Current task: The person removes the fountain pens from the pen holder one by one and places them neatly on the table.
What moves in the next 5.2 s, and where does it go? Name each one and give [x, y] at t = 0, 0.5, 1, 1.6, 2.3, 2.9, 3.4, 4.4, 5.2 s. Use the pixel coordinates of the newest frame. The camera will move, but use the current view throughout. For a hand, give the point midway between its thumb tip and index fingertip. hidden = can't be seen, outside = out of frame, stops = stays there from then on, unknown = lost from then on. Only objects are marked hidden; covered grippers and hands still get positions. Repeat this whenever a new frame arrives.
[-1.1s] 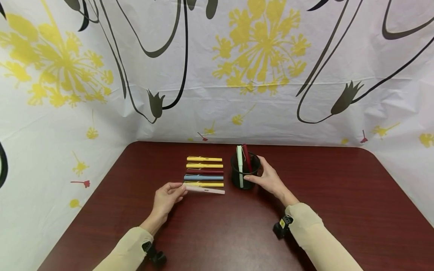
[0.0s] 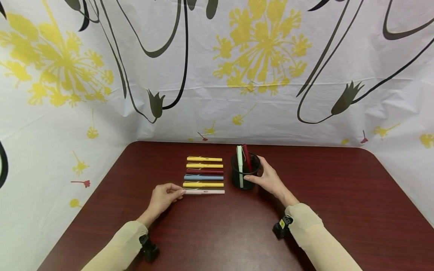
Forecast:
pale pink fountain pen: [204, 192] [205, 193] [203, 193] [204, 193] [204, 193] [203, 193] [204, 194] [213, 198] [213, 198]
left hand: [188, 191] [189, 192] [188, 193] [189, 193] [188, 193] [188, 192] [189, 191] [225, 161] [246, 148]

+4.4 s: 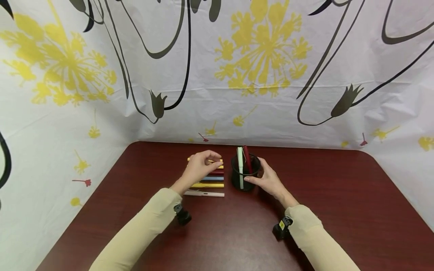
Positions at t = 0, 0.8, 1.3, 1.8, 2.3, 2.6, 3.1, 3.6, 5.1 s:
mint green fountain pen: [241, 167] [241, 167] [241, 167] [240, 170] [239, 171] [236, 167] [224, 164] [209, 182] [204, 203]
left hand: [225, 162] [246, 148] [247, 150] [242, 153] [238, 157] [229, 157] [207, 157] [193, 175] [188, 199]

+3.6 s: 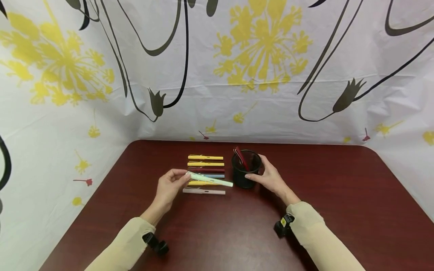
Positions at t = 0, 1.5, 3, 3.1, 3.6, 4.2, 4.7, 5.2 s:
mint green fountain pen: [210, 180] [204, 202] stops
left hand: [193, 174] [188, 197] stops

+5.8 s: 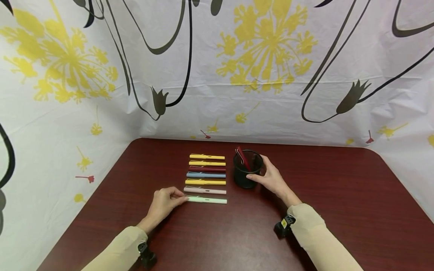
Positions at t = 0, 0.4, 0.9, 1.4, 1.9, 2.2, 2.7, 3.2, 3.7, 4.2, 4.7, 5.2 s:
dark red fountain pen: [246, 162] [246, 162] [246, 162] [246, 162] [246, 162] [246, 162] [245, 161] [246, 162] [246, 163] [245, 162] [244, 162] [237, 161]
left hand: [190, 198] [190, 198] [189, 193] [210, 171] [234, 154] [238, 146] [245, 147] [245, 148] [246, 150] [245, 151] [242, 152] [231, 153]

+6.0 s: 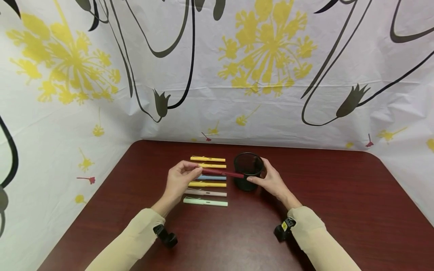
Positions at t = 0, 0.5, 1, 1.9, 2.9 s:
dark red fountain pen: [220, 172] [212, 192] [210, 205] [205, 213] [204, 214]
left hand: [204, 168] [197, 186] [195, 197] [191, 209] [189, 213]

